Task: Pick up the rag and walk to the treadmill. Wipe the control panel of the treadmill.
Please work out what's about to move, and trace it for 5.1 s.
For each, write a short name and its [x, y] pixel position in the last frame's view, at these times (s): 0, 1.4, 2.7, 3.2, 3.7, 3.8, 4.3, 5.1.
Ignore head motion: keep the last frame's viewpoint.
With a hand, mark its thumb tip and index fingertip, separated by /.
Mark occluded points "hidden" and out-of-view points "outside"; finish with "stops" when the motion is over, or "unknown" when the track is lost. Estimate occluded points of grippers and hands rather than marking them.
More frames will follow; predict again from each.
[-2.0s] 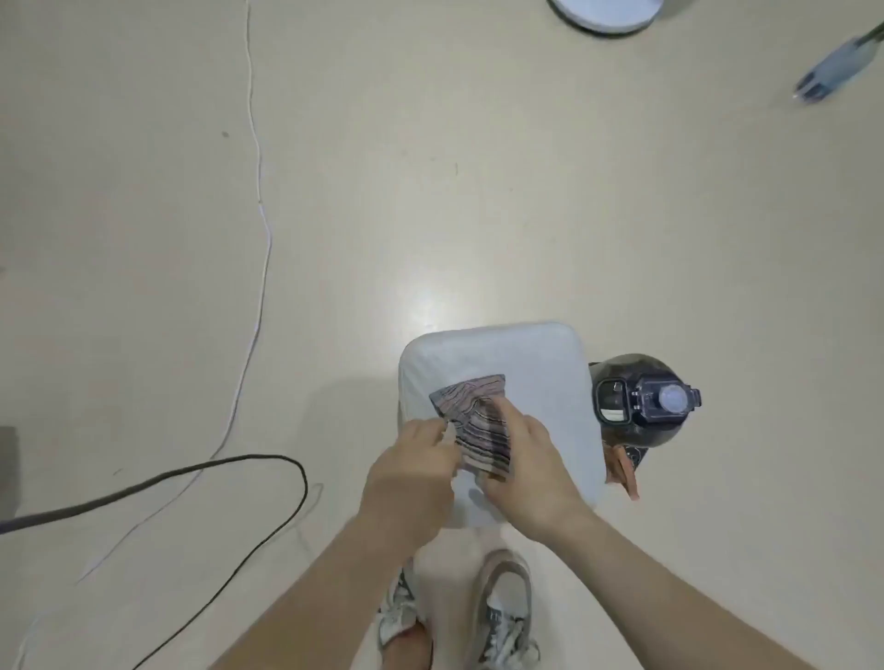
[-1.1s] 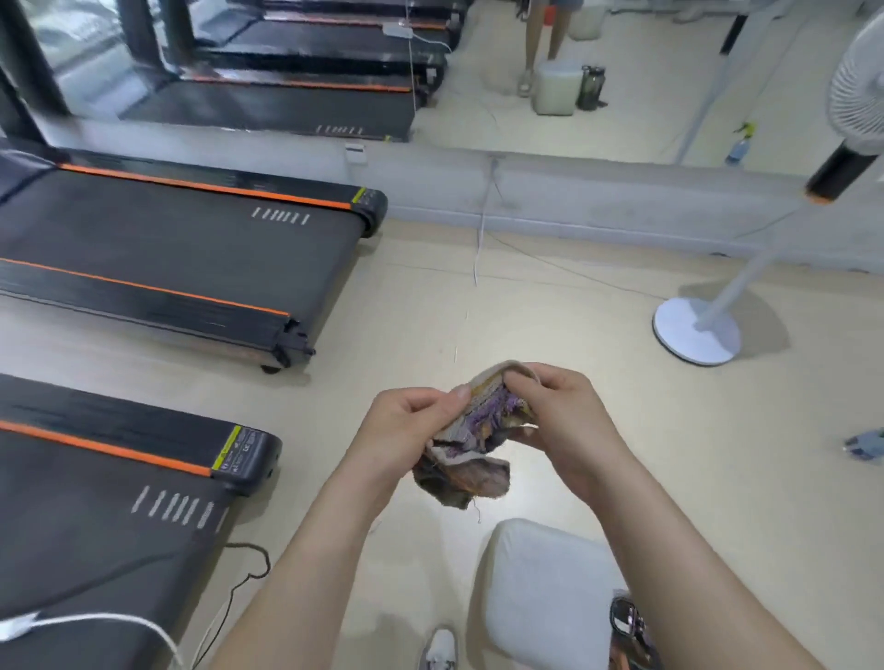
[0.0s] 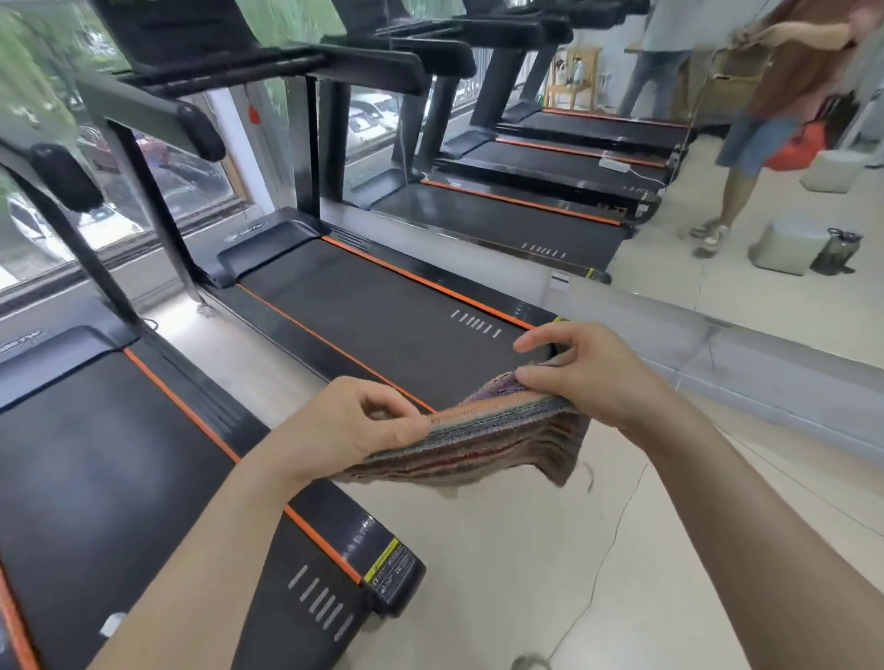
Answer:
striped cloth rag: [477, 438] [329, 75] [192, 5] [180, 44] [178, 69] [179, 69] [178, 60] [164, 62]
left hand: [443, 430]/[429, 430] [310, 75]/[303, 65] outside [150, 28]/[144, 20] [146, 59]/[147, 58] [151, 61]/[149, 61] [160, 54]/[160, 61] [142, 54]/[143, 61]
right hand: [513, 370]/[509, 354] [337, 59]/[328, 62] [201, 1]/[201, 4] [174, 31]/[181, 31] [165, 64]/[168, 72] [161, 61]/[163, 70] [168, 59]/[167, 54] [157, 56]/[146, 62]

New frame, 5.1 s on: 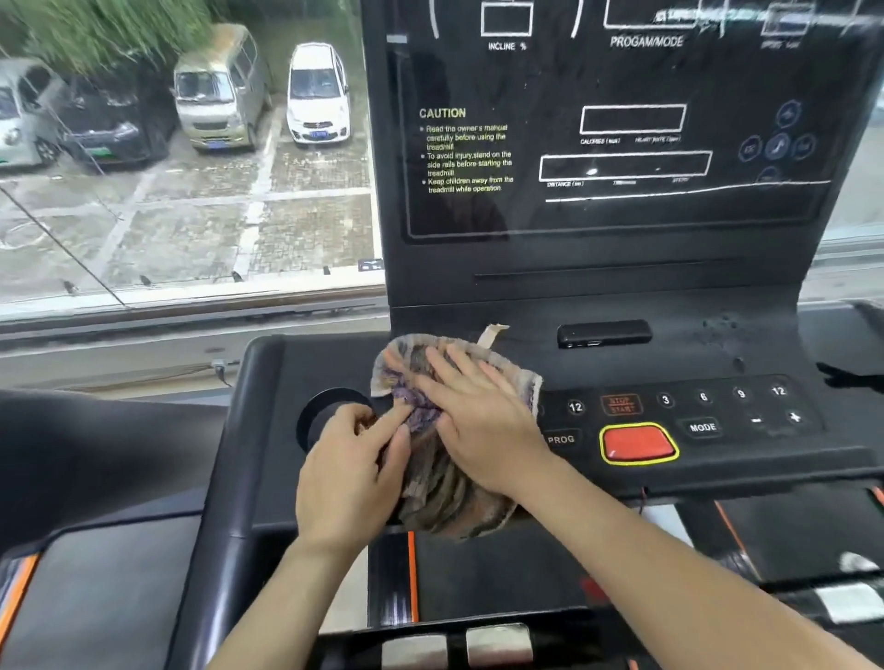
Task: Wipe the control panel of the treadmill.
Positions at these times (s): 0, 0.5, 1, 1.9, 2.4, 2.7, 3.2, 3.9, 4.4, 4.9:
striped cloth rag: [453, 431] [488, 424] [505, 399] [541, 433] [576, 439] [568, 447] [467, 403] [454, 346] [479, 414] [498, 436]
left hand: [399, 423]/[404, 395] [388, 420]/[386, 394] [386, 426]/[389, 400] [385, 420]/[388, 387] [403, 428]/[391, 388] [413, 422]/[398, 381] [412, 416]/[415, 364] [410, 339]/[410, 331] [411, 337]/[417, 316] [406, 343]/[409, 323]
right hand: [445, 406]/[418, 372] [503, 389]/[461, 342] [519, 371]/[485, 318] [503, 405]/[509, 353] [524, 418]/[529, 381] [531, 438]/[521, 398] [432, 366]/[408, 353] [385, 310]/[379, 301] [443, 382]/[429, 345] [469, 435]/[455, 387]

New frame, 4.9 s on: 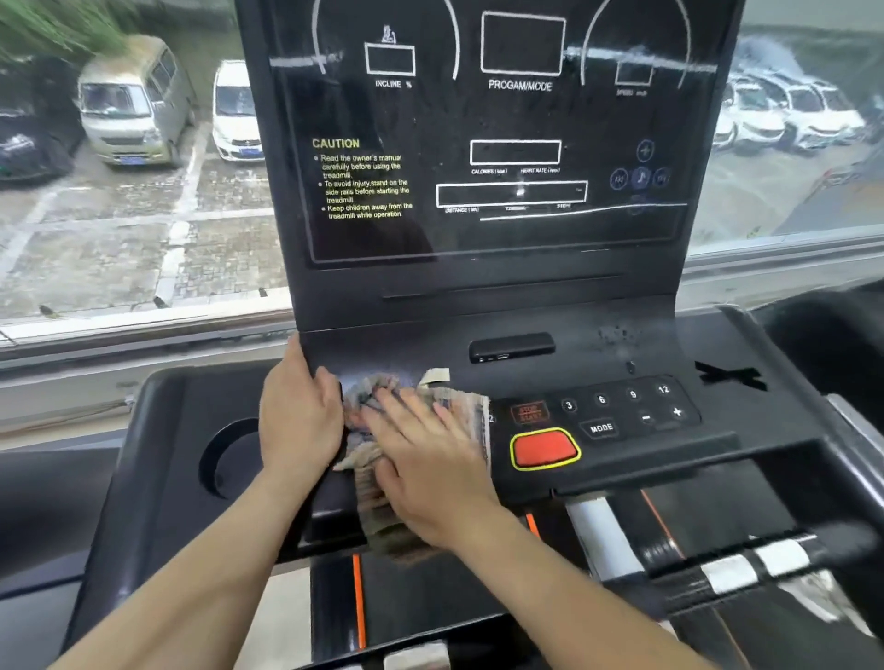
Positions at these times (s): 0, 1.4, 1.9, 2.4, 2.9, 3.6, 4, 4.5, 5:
striped cloth rag: [414, 453] [637, 353] [640, 394] [643, 365] [624, 400] [638, 333] [604, 360] [478, 373] [537, 383]
left hand: [319, 367]/[322, 346] [573, 425]/[542, 393] [572, 426]/[542, 393] [572, 426]/[544, 393] [575, 424]/[547, 389] [575, 425]/[554, 403] [582, 418]/[562, 398] [420, 392]/[419, 359] [389, 381]/[394, 356]
right hand: [385, 455]/[371, 408] [618, 345]/[620, 291] [608, 374]/[596, 324] [636, 322]/[681, 291] [597, 382]/[585, 331] [642, 304]/[637, 279] [569, 336]/[555, 313] [417, 360]/[406, 329] [500, 374]/[500, 329]

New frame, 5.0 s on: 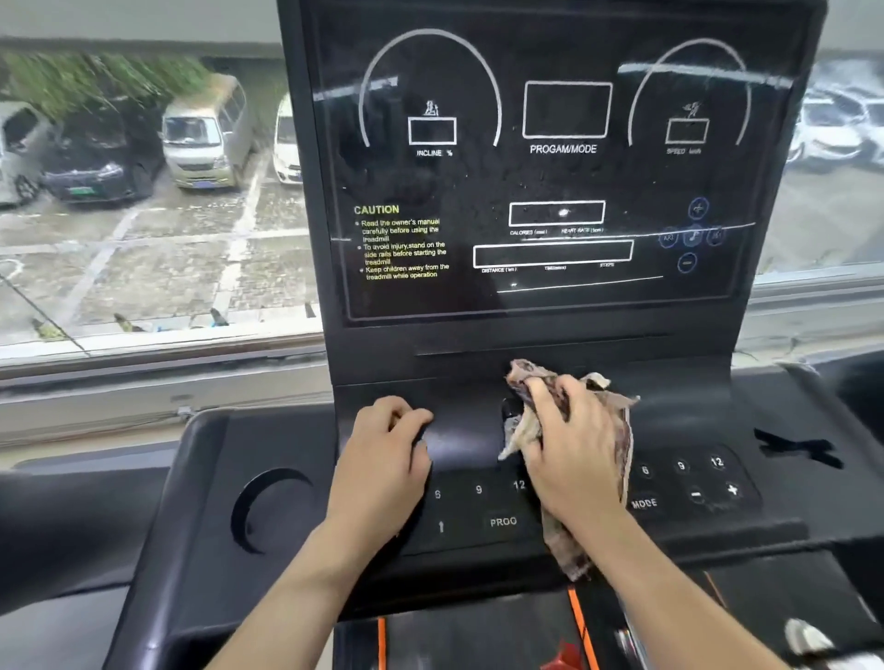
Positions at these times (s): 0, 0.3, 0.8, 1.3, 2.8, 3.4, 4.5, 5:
striped cloth rag: [573, 449] [433, 483] [413, 336] [410, 250] [518, 370] [562, 365] [675, 403] [693, 381]
left hand: [418, 439]/[424, 413] [348, 446]/[348, 434] [358, 426]/[355, 370] [351, 245]/[334, 191] [336, 330]/[317, 312] [333, 328]/[315, 313] [673, 352]/[672, 339] [638, 350]/[640, 341]
right hand: [534, 436]/[535, 387] [376, 482]/[351, 440] [415, 321]/[403, 288] [361, 232]/[359, 174] [493, 359]/[494, 340] [512, 376]/[502, 346] [671, 380]/[679, 337] [681, 360]/[681, 308]

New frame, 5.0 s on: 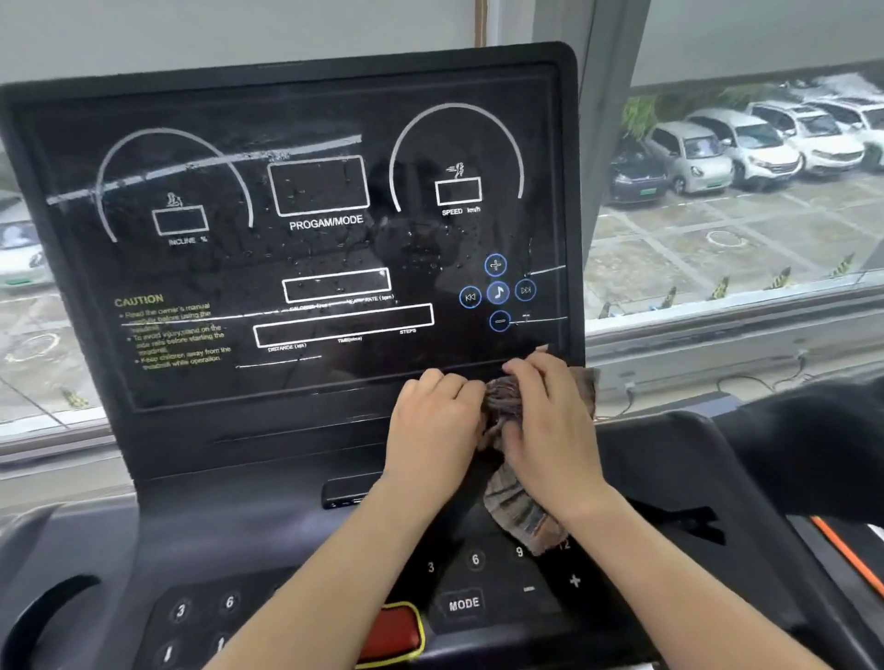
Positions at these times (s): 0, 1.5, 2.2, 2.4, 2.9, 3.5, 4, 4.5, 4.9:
striped cloth rag: [528, 449] [449, 434] [398, 468] [316, 477] [229, 498] [465, 455] [521, 514] [569, 540] [540, 438]
left hand: [470, 416]/[469, 407] [420, 447]/[420, 412] [363, 419]/[364, 413] [290, 431]/[288, 422] [185, 454]/[200, 438] [458, 408]/[460, 416] [549, 517]/[556, 508] [564, 572]/[563, 509] [545, 446]/[546, 426]
right hand: [519, 425]/[509, 368] [457, 441]/[454, 403] [395, 402]/[399, 420] [315, 417]/[318, 433] [235, 436]/[233, 446] [501, 399]/[495, 401] [579, 519]/[575, 498] [587, 576]/[596, 528] [544, 431]/[577, 381]

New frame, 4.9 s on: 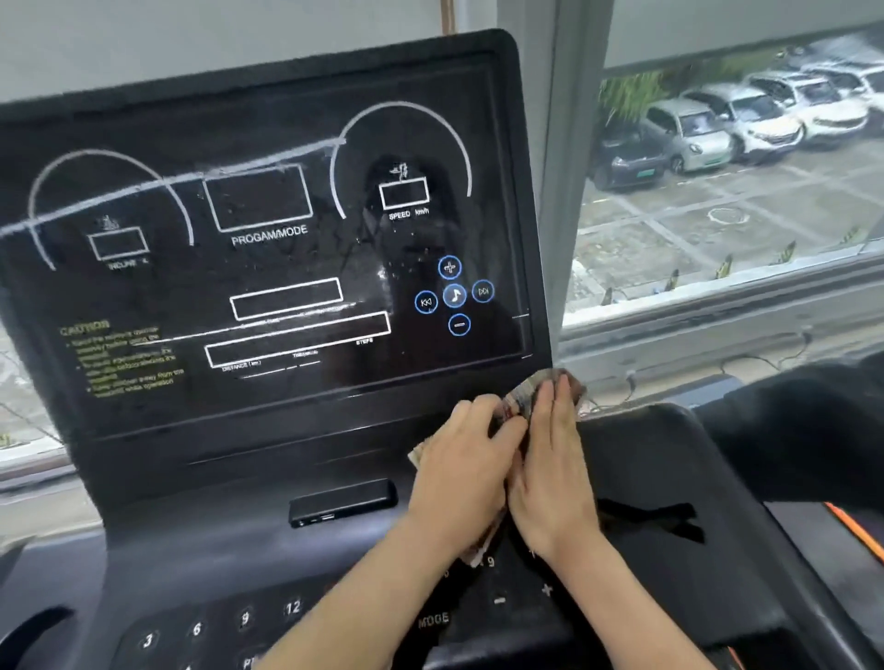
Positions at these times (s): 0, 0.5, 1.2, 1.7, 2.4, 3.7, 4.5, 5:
striped cloth rag: [508, 442] [391, 336] [329, 314] [167, 354] [77, 269] [10, 209] outside [15, 178]
left hand: [513, 450]/[515, 429] [338, 380]/[346, 323] [65, 380]/[58, 353] [55, 386]/[67, 354] [59, 389]/[40, 349] outside outside outside
right hand: [511, 435]/[546, 380] [358, 321]/[363, 251] [318, 307]/[282, 245] [163, 348]/[119, 317] [49, 270]/outside outside outside outside

